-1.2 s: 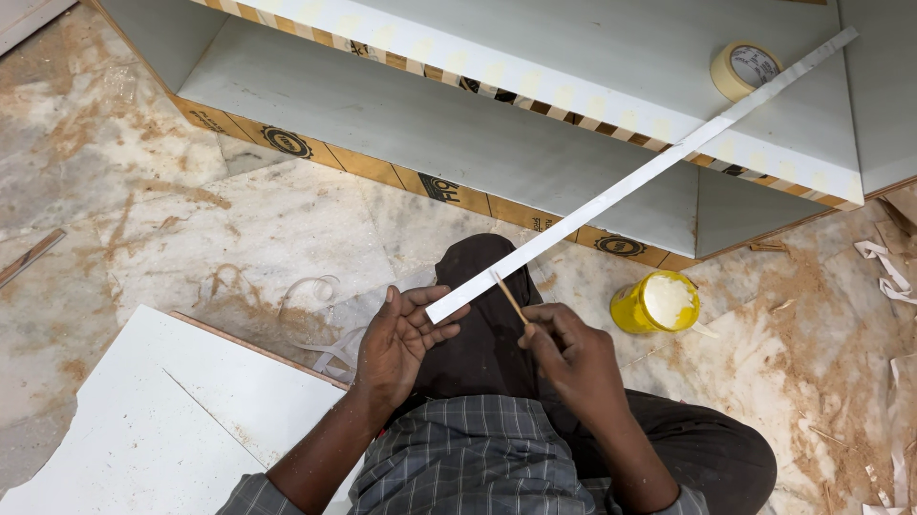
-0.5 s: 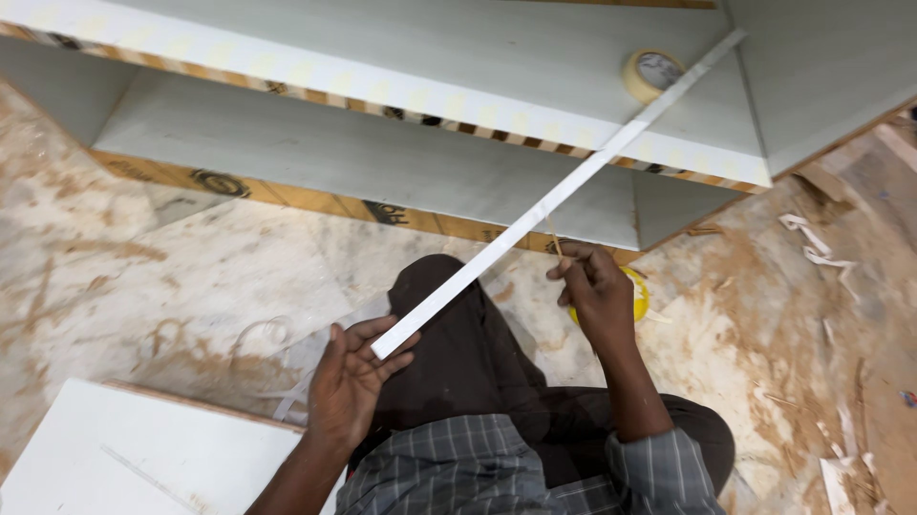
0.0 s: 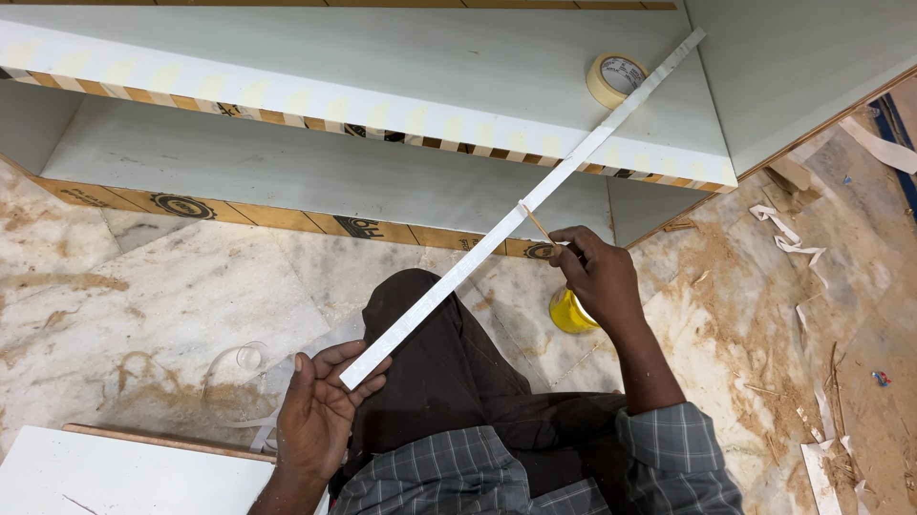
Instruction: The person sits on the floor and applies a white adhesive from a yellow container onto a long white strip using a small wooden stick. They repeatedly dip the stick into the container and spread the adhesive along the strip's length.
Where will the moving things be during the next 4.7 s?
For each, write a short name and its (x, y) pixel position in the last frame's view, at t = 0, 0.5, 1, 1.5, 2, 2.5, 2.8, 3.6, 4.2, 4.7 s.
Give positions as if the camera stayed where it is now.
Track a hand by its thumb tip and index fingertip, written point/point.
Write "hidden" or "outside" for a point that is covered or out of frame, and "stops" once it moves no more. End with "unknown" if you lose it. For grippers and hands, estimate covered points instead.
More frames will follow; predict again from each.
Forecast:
long white strip: (526, 206) (525, 209) (517, 224) (498, 239) (506, 246) (526, 245) (526, 246) stops
small wooden stick: (547, 237) (540, 243) (521, 286) (607, 211) (605, 208) (610, 209) (599, 213) (588, 227) (619, 239) (605, 224)
left hand: (297, 356)/(359, 349) (299, 355)/(360, 348) (296, 349)/(356, 347) (297, 346)/(353, 348) (353, 369)/(376, 365) (374, 400)/(396, 387) (376, 401)/(398, 390) (373, 396)/(394, 385) stops
right hand: (560, 251)/(556, 238) (553, 252)/(542, 246) (528, 290)/(517, 279) (611, 221)/(608, 212) (611, 218)/(607, 208) (614, 222)/(614, 210) (606, 227)/(604, 214) (603, 236)/(597, 224) (608, 230)/(595, 228) (604, 231)/(605, 226)

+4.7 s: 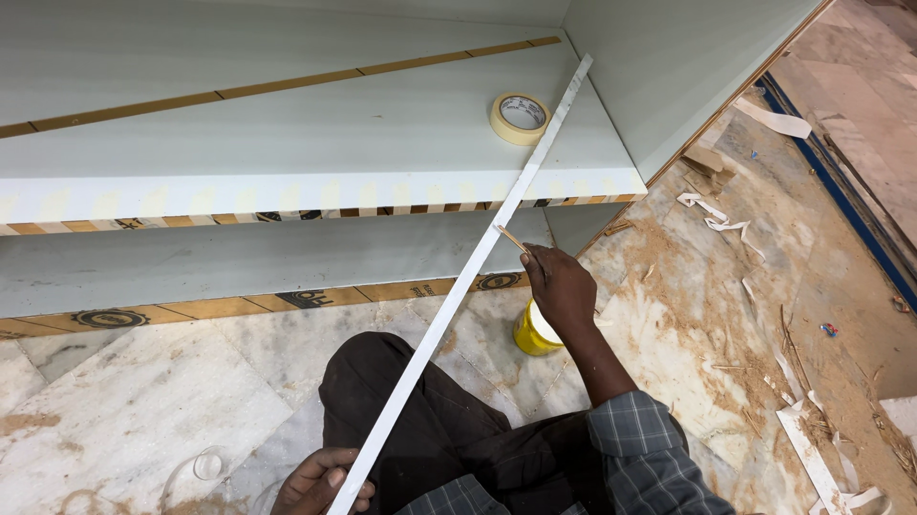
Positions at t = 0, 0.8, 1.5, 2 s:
long white strip: (461, 288) (465, 278) stops
small wooden stick: (524, 249) (536, 275) (487, 379) (503, 299)
left hand: (338, 471)/(356, 457) (333, 463)/(352, 449) (317, 472)/(334, 457) (311, 476)/(330, 457)
right hand: (523, 257)/(526, 250) (538, 252)/(519, 250) (491, 355)/(464, 361) (511, 280)/(494, 273)

